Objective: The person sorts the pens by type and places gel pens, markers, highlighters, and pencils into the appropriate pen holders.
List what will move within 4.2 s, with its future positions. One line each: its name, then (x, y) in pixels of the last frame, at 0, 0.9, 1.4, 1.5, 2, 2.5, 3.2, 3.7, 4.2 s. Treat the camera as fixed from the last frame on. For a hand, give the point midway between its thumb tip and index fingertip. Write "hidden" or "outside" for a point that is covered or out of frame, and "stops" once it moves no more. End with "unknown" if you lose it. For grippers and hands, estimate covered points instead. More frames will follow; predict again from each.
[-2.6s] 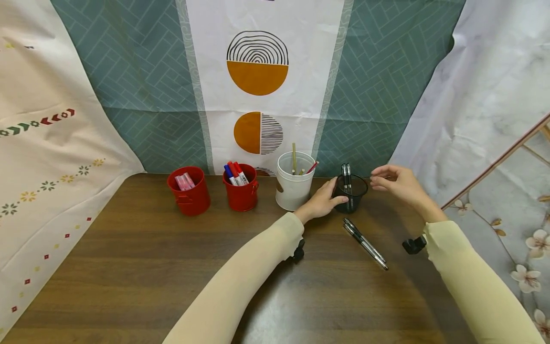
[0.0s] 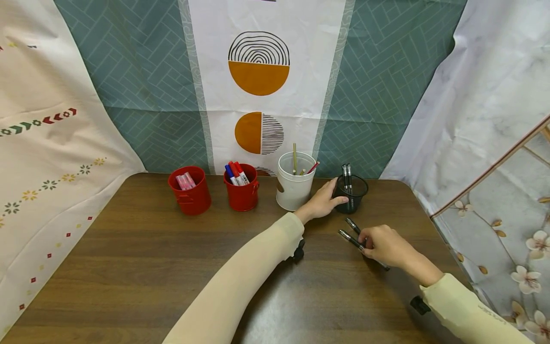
black gel pen: (361, 247) (367, 240) (374, 212) (378, 205) (384, 180) (376, 163) (368, 165) (364, 168) (363, 168)
right hand: (359, 249) (365, 240) (373, 213) (376, 207) (382, 183) (374, 166) (367, 168) (362, 171) (361, 171)

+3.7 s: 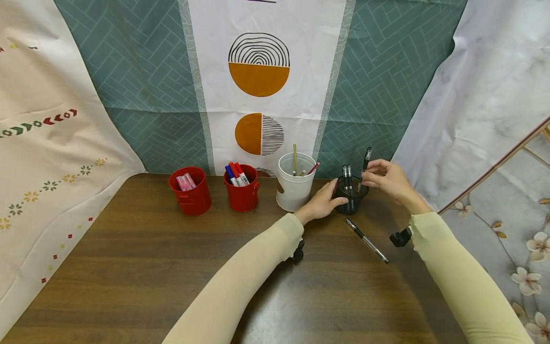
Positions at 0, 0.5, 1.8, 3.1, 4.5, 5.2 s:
black gel pen: (364, 169) (364, 169) (343, 186) hidden hidden hidden
black gel pen: (367, 241) (367, 241) (367, 241) (366, 240) (389, 208) (399, 169)
right hand: (362, 172) (361, 172) (372, 190) (363, 239) (390, 208) (397, 171)

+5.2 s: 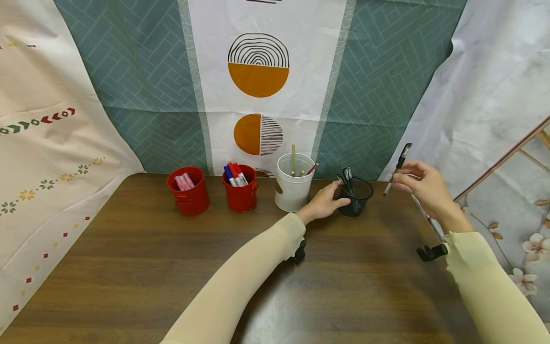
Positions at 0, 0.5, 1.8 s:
black gel pen: (397, 170) (385, 163) (369, 170)
right hand: (395, 172) (383, 165) (367, 171)

